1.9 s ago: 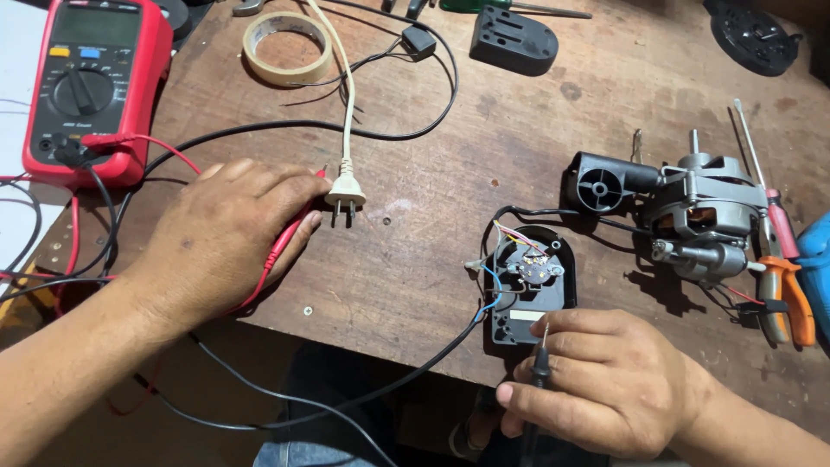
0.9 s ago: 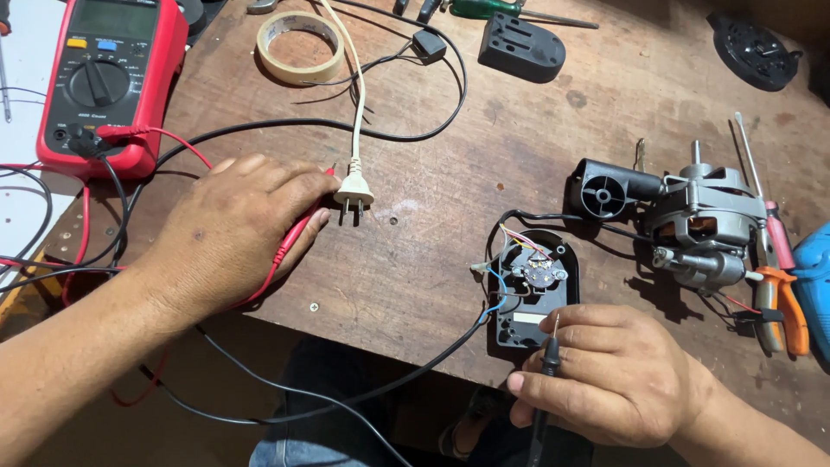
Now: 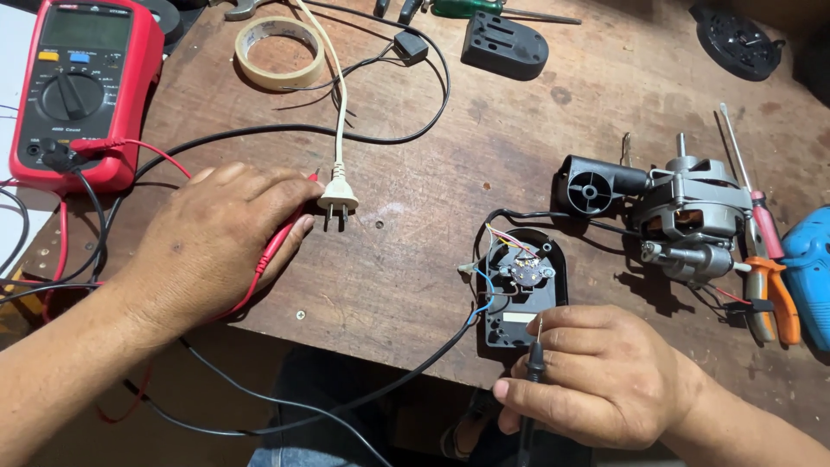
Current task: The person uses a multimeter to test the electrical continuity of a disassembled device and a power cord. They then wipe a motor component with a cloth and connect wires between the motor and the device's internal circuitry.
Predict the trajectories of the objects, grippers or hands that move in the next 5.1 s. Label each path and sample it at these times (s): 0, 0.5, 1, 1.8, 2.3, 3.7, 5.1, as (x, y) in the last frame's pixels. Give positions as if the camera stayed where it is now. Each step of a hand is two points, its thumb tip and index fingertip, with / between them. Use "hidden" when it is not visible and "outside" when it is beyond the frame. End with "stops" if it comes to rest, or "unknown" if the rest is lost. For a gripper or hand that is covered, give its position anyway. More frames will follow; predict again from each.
red multimeter probe: (279, 237) (277, 235) (279, 236) (269, 238) (264, 223) stops
black multimeter probe: (533, 370) (532, 368) (531, 370) (525, 362) (519, 364) stops
left hand: (310, 223)/(315, 185) (311, 223)/(315, 186) (310, 223)/(315, 186) (309, 226)/(313, 182) (294, 215)/(306, 183) (293, 212)/(306, 179) (300, 214)/(311, 182)

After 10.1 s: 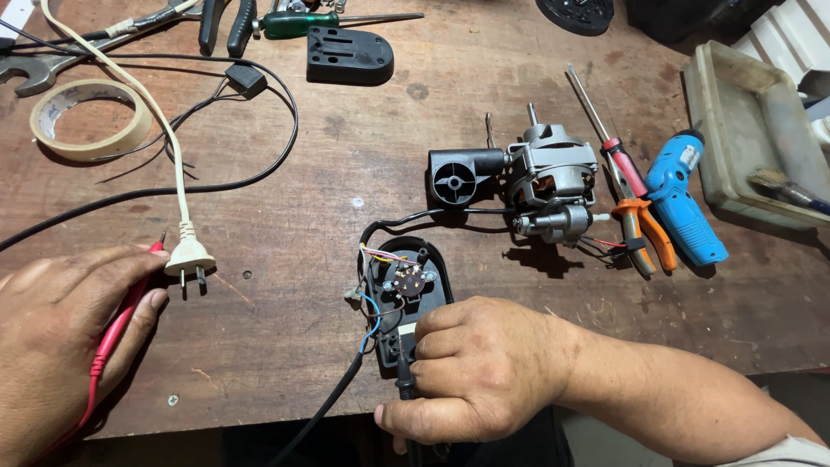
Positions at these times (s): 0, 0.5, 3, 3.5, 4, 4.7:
red multimeter probe: (121, 317) (114, 321) (289, 237) stops
black multimeter probe: (406, 381) (406, 380) (288, 195) stops
left hand: (162, 292)/(163, 254) (157, 296)/(158, 257) outside outside unknown

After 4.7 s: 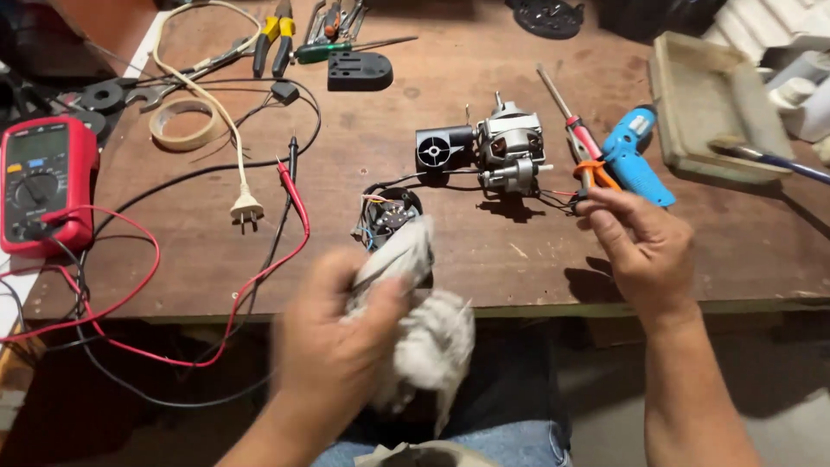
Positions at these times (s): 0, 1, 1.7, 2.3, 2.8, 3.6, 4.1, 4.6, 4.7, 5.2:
gray-white cloth rag: (415, 318) (519, 224) (490, 217) (515, 231) (506, 232) (510, 214) (510, 217) (510, 228) stops
left hand: (382, 291)/(371, 284) (484, 194)/(486, 203) (459, 152)/(435, 179) (500, 184)/(496, 180) (493, 186)/(498, 167) (496, 198)/(506, 183) (495, 197)/(493, 179) (494, 181)/(486, 159) (491, 182)/(484, 158) (497, 160)/(489, 156)
right hand: (595, 209)/(590, 192) (523, 126)/(513, 113) (521, 127)/(511, 112) (519, 130)/(511, 116) (521, 129)/(510, 115) stops

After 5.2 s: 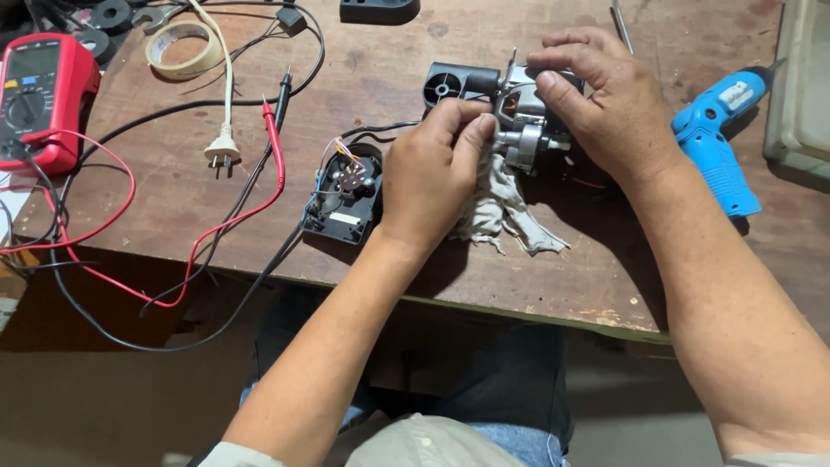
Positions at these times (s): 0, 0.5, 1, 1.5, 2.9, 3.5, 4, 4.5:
gray-white cloth rag: (499, 210) (515, 149) (499, 136) (492, 158) (492, 182) (495, 216) (490, 227) (490, 233)
left hand: (487, 123)/(484, 116) (524, 178)/(532, 175) (531, 155)/(543, 151) (532, 198)/(527, 176) (526, 202)/(513, 196) (551, 244)/(507, 251) (525, 185)/(492, 137) (502, 173)/(480, 116)
right hand: (543, 78)/(533, 61) (543, 78)/(532, 62) (540, 80)/(530, 61) (540, 77)/(534, 59) (543, 76)/(534, 60) (585, 38)/(566, 28) (582, 71)/(570, 56) (570, 105)/(559, 65)

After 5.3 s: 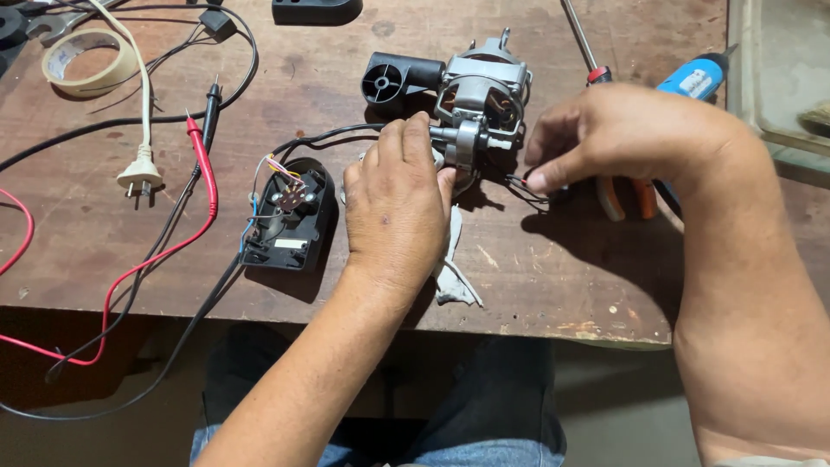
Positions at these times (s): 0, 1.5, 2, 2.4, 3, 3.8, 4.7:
left hand: (451, 178)/(419, 116) (454, 179)/(420, 117) (455, 178)/(421, 116) (458, 178)/(416, 103) (432, 174)/(436, 157) (427, 172)/(435, 172) (423, 174)/(435, 170)
right hand: (534, 188)/(534, 188) (533, 178)/(532, 197) (531, 179)/(542, 192) (531, 145)/(535, 164) (535, 114)/(539, 129) (532, 119)/(536, 131) (532, 121)/(535, 131)

